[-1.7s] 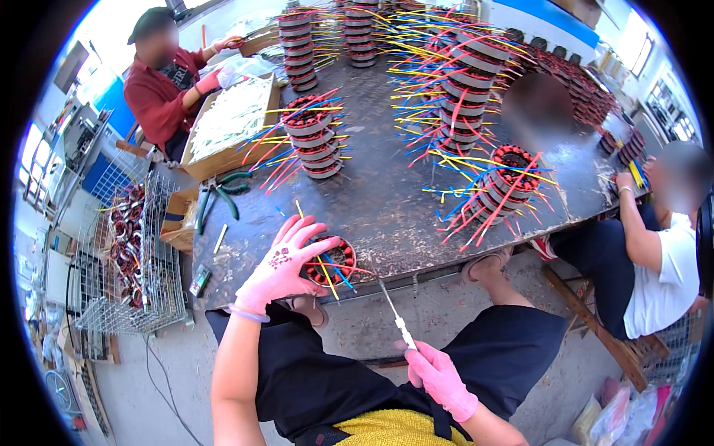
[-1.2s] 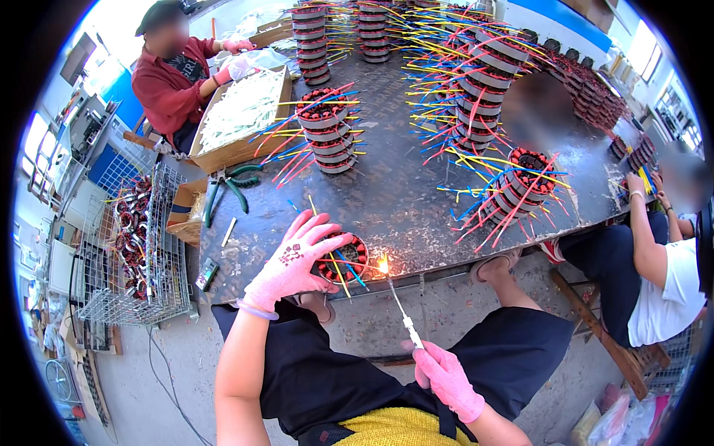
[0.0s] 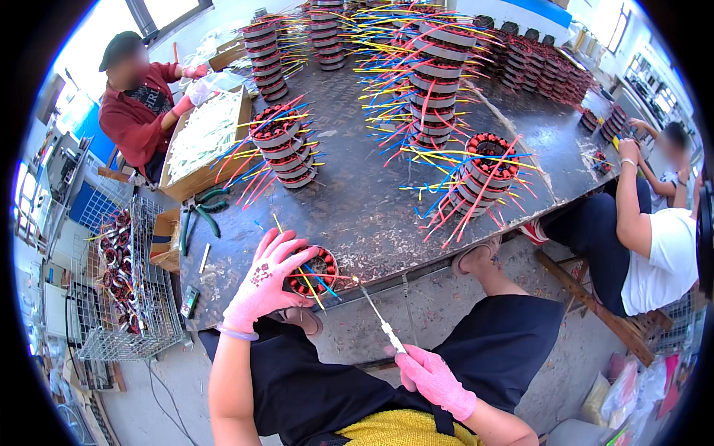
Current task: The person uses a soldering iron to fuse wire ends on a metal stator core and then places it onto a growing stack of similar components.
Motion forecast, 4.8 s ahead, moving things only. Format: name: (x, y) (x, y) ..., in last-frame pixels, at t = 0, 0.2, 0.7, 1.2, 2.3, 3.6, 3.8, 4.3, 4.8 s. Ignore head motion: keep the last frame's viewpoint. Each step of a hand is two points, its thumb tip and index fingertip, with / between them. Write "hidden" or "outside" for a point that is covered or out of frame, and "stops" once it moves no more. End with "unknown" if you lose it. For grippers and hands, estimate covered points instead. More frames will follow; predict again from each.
white-handled soldering torch: (387, 329) (387, 329) (387, 329) (386, 328) (384, 328) (453, 299) (454, 297) (458, 301) (465, 303)
stator core with colored wires: (311, 273) (313, 272) hidden hidden hidden (274, 114) stops
right hand: (399, 356)/(385, 351) (399, 357)/(385, 352) (398, 356)/(384, 352) (398, 356)/(384, 352) (396, 356)/(382, 351) (463, 334)/(458, 355) (464, 333)/(459, 353) (468, 337)/(454, 349) (473, 343)/(452, 340)

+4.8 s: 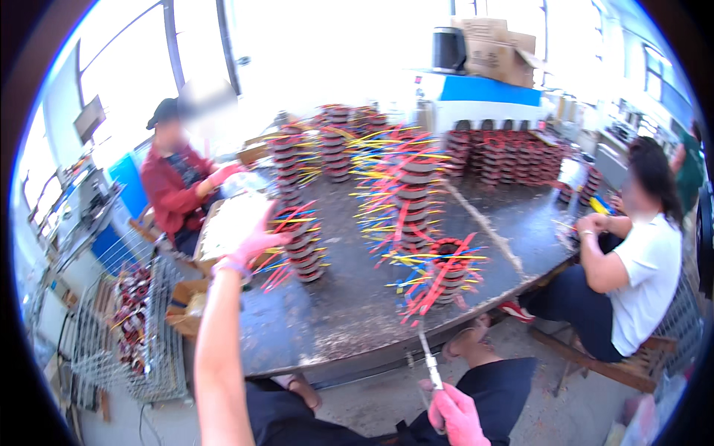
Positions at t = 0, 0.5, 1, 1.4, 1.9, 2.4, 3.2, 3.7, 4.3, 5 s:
white-handled soldering torch: (431, 362) (474, 359) (446, 362) (381, 374) (381, 372) (377, 374) (379, 394) stops
stator core with colored wires: (452, 256) (447, 256) (355, 291) (310, 334) (314, 334) (311, 334) (311, 336) (317, 337) stops
left hand: (292, 235)/(281, 199) (454, 282)/(438, 226) (359, 324)/(347, 263) (316, 357)/(301, 313) (322, 349)/(307, 311) (323, 351)/(305, 311) (310, 359)/(310, 315) (325, 359)/(311, 314) unknown
right hand: (438, 392)/(422, 392) (477, 386)/(465, 398) (448, 394)/(432, 382) (388, 397)/(373, 391) (386, 394)/(374, 391) (383, 396)/(369, 395) (387, 414)/(377, 411) stops

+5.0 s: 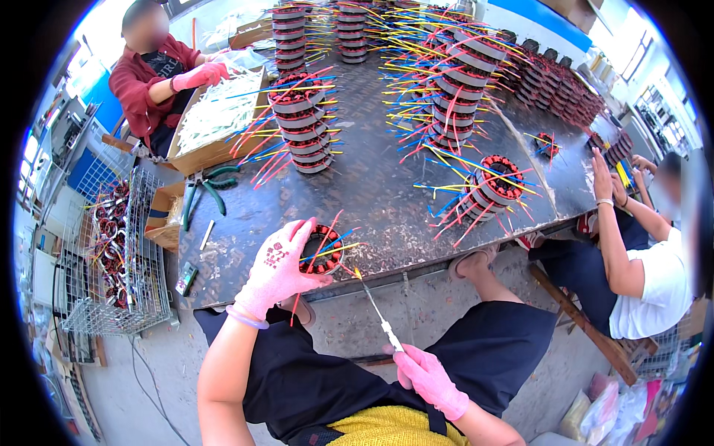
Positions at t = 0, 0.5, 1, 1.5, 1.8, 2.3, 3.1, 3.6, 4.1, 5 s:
right hand: (398, 356)/(385, 352) (397, 355)/(383, 350) (397, 355)/(383, 349) (397, 355)/(383, 349) (396, 354)/(382, 349) (397, 354)/(383, 350) (386, 349)/(373, 343) (390, 346)/(385, 359) (393, 348)/(385, 357) (403, 352)/(390, 347)

